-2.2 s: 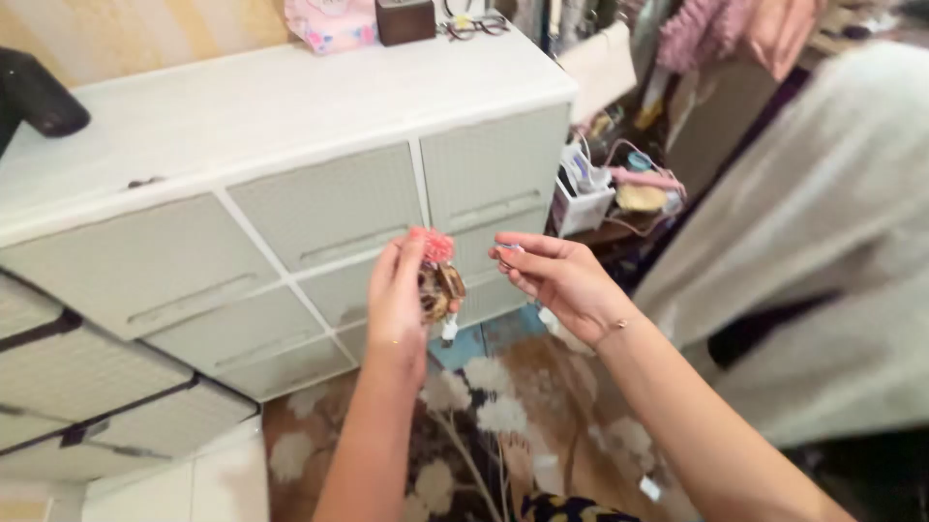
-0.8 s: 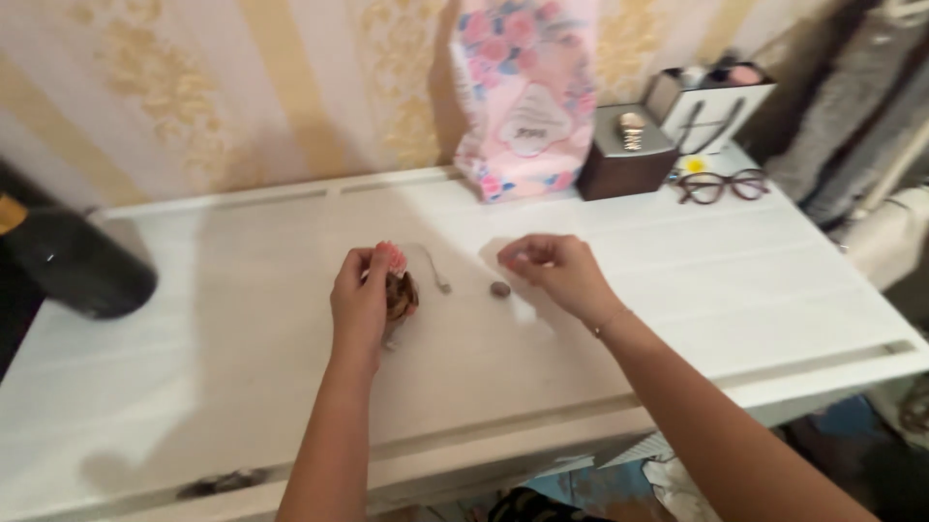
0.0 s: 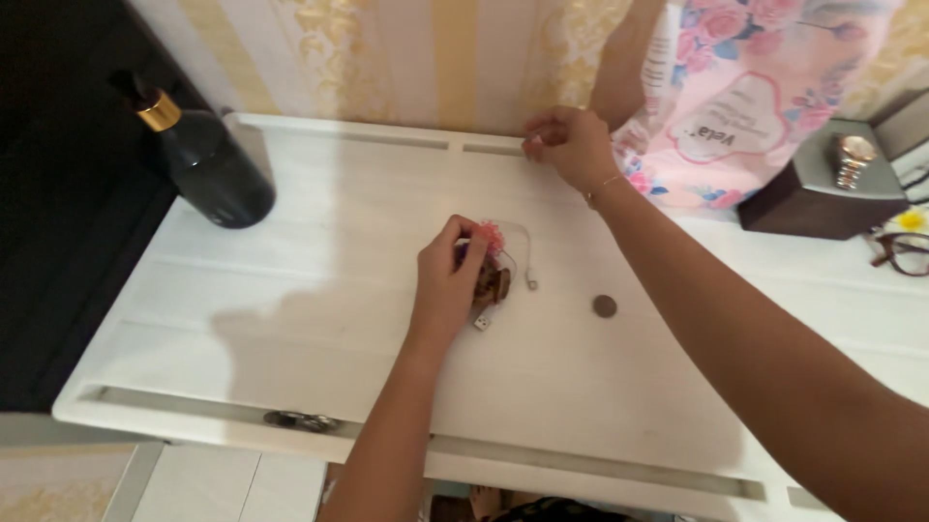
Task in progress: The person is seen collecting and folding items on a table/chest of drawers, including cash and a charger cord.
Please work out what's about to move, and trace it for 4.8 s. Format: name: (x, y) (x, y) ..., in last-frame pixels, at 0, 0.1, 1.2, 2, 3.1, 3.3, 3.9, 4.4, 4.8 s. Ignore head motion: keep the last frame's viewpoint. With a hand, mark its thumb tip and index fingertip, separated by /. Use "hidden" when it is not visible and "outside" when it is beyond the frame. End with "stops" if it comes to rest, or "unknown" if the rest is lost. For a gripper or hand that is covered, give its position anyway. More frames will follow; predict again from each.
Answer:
pink spiral hair tie: (491, 238) (489, 238) (483, 234) (384, 176) (355, 237) (352, 257) (519, 310) (792, 330) (833, 294)
brown hair claw clip: (492, 283) (490, 284) (483, 282) (376, 216) (340, 273) (337, 285) (471, 336) (699, 333) (752, 294)
small purple hair claw clip: (462, 252) (461, 253) (453, 250) hidden (319, 239) (317, 249) (475, 286) (742, 311) (794, 267)
short white USB cable: (517, 246) (515, 248) (473, 195) stops
tiny pink clip: (533, 142) (529, 147) (737, 153) stops
left hand: (483, 232)/(482, 240) (483, 232)/(482, 243) (477, 225)/(478, 242) (384, 162)/(381, 183) (339, 227)/(352, 237) (341, 239)/(356, 242) (509, 297)/(518, 295) (745, 255)/(750, 287) (770, 212)/(791, 221)
right hand: (528, 146)/(527, 128) (531, 149)/(535, 135) (572, 287)/(578, 259) (613, 246)/(599, 234) (378, 284)/(387, 259) (334, 265)/(344, 240) (511, 320)/(501, 321) (911, 357)/(872, 393) (850, 357)/(851, 352)

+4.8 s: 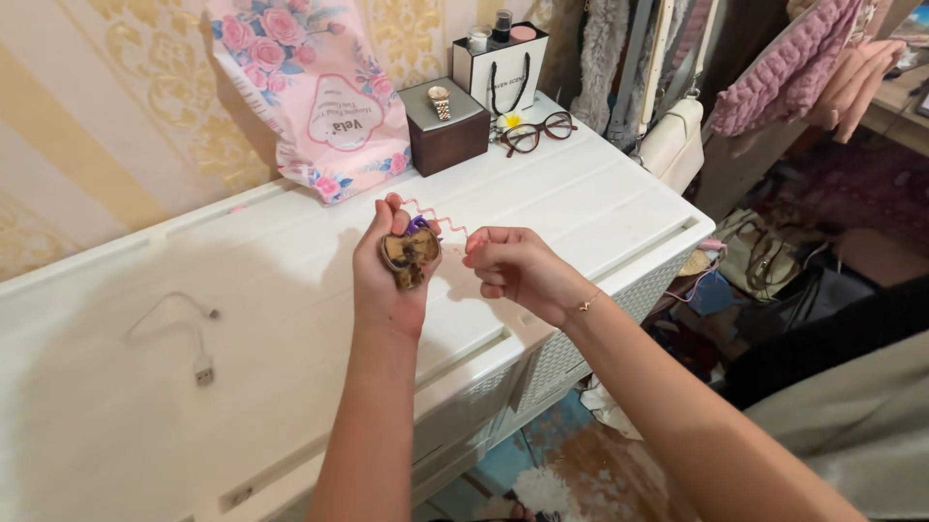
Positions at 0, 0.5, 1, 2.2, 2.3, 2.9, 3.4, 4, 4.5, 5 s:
pink spiral hair tie: (443, 228) (477, 251) (511, 257) outside outside outside outside outside outside outside
brown hair claw clip: (409, 255) (435, 254) (466, 289) outside outside outside outside outside outside outside
small purple hair claw clip: (417, 225) (417, 217) (477, 246) outside outside outside hidden hidden outside outside
left hand: (376, 201)/(395, 200) (457, 197)/(459, 199) (516, 265)/(514, 243) outside outside outside outside outside outside outside
right hand: (476, 256)/(475, 254) (481, 225)/(471, 213) (517, 233)/(525, 235) outside outside outside outside outside outside outside

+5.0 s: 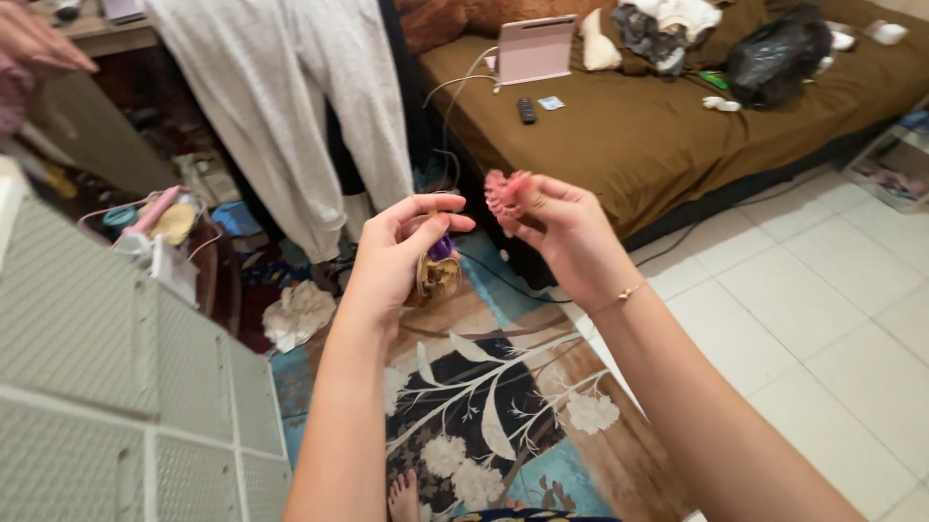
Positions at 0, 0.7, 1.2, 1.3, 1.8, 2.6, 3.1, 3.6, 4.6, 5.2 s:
pink spiral hair tie: (504, 196) (364, 233) outside outside outside outside outside hidden hidden hidden
brown hair claw clip: (437, 276) (309, 330) outside outside outside outside outside hidden hidden hidden
small purple hair claw clip: (440, 248) (323, 291) outside outside outside outside hidden hidden hidden hidden
left hand: (448, 218)/(460, 203) (310, 259)/(344, 232) outside outside outside outside unknown
right hand: (528, 182)/(510, 189) (388, 159)/(390, 171) (11, 261)/outside outside outside outside unknown

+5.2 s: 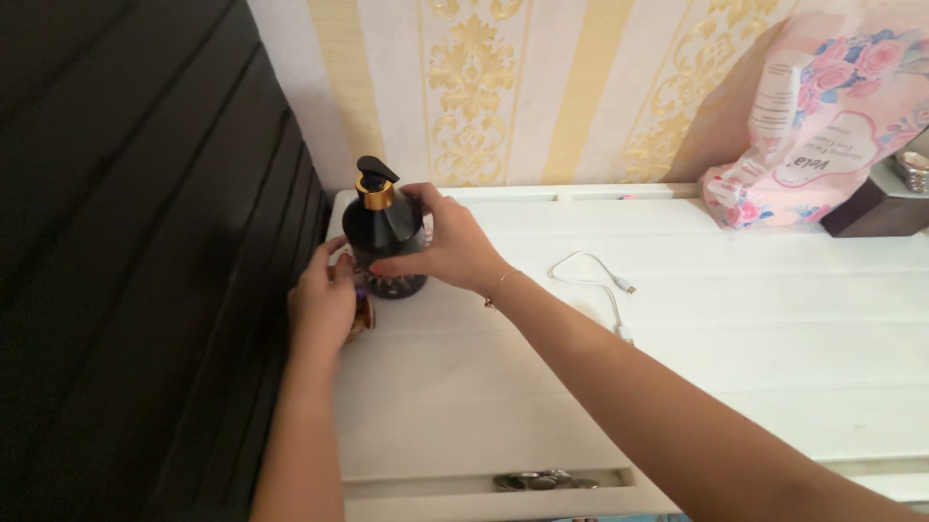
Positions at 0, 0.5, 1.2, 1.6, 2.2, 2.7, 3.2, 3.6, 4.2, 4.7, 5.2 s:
pink spiral hair tie: (389, 276) (568, 224) (690, 194) (648, 174) stops
brown hair claw clip: (363, 315) (545, 244) (702, 227) (704, 216) (732, 274) (525, 369) (486, 343) (503, 234) (559, 168) (585, 155) (594, 156)
small purple hair claw clip: (360, 290) (505, 251) (566, 247) (602, 245) (570, 236) (522, 287) (479, 327) (521, 271) (585, 219) stops
black pump bottle with gold collar: (385, 239) (583, 188) (709, 169) (702, 166) (657, 153) stops
left hand: (347, 256)/(342, 239) (523, 204)/(520, 176) (654, 208)/(656, 175) (654, 195)/(646, 169) (630, 203)/(627, 191) (484, 302)/(469, 285) (470, 329)/(456, 305) (492, 262)/(457, 211) (561, 207)/(554, 180) (587, 173)/(565, 179) (588, 169)/(573, 169)
right hand: (379, 274)/(400, 191) (566, 206)/(612, 161) (692, 184)/(750, 134) (702, 173)/(746, 141) (650, 243)/(633, 232) (563, 307)/(551, 290) (493, 355)/(491, 330) (533, 271)/(537, 252) (587, 198)/(596, 186) (593, 194)/(599, 183) (604, 198)/(602, 182)

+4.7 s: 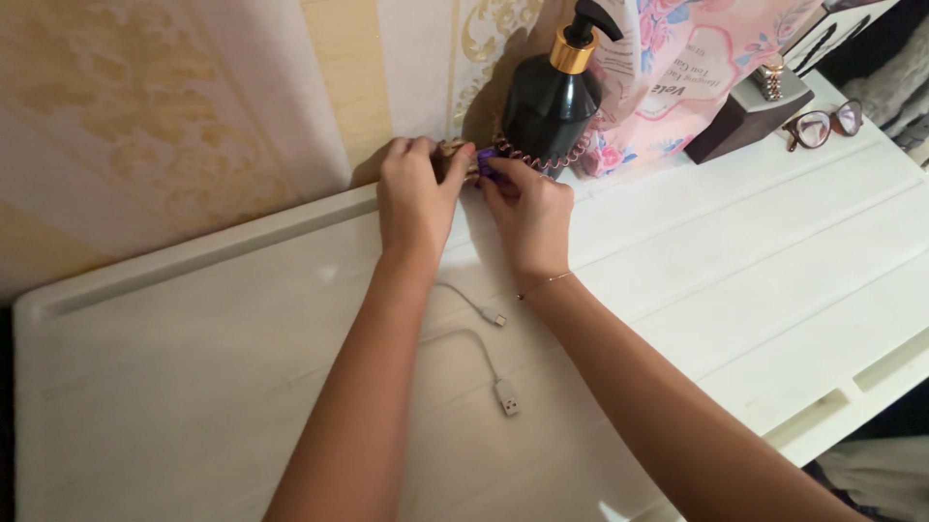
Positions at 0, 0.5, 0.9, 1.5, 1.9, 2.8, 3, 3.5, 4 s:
brown hair claw clip: (451, 158) (464, 160) (475, 168) (620, 236) stops
small purple hair claw clip: (486, 161) (490, 163) (597, 159) stops
short white USB cable: (469, 332) (469, 332) (469, 332) (469, 332) (494, 323) (724, 453) outside outside outside
left hand: (469, 145)/(437, 155) (469, 138)/(446, 139) (491, 200)/(458, 132) (411, 280)/(418, 261) (487, 416)/(477, 408) outside outside outside outside
right hand: (486, 180)/(491, 160) (504, 184)/(496, 158) (526, 197)/(523, 179) (516, 280)/(501, 272) (567, 453)/(574, 385) outside outside outside outside

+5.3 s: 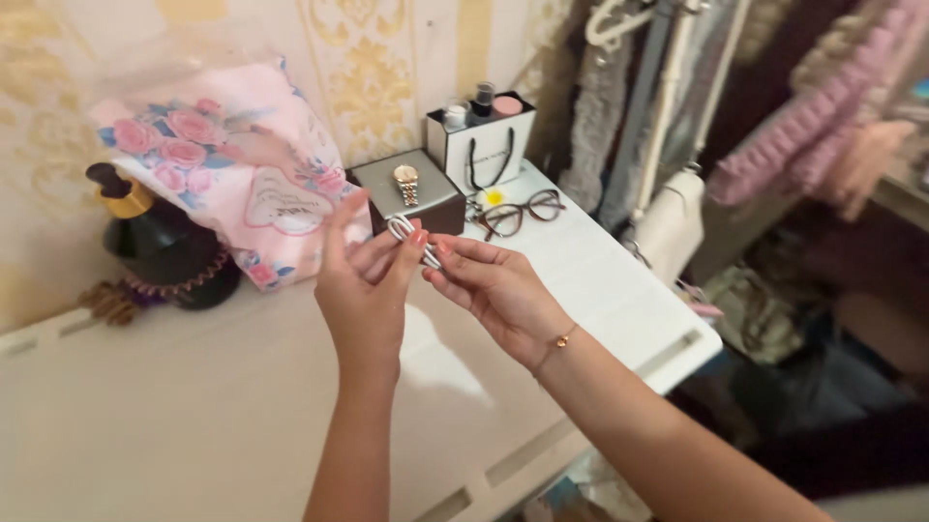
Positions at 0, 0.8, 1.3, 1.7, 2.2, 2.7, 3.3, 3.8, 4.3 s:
short white USB cable: (412, 241) (388, 311) (87, 425) outside outside outside outside hidden hidden
left hand: (415, 237)/(372, 197) (374, 312)/(352, 306) (78, 438)/(47, 422) outside outside outside (44, 397)/(41, 361) outside unknown
right hand: (452, 253)/(431, 243) (406, 313)/(396, 304) (133, 404)/(115, 392) outside (19, 372)/outside (23, 354)/outside (98, 410)/(66, 372) outside unknown

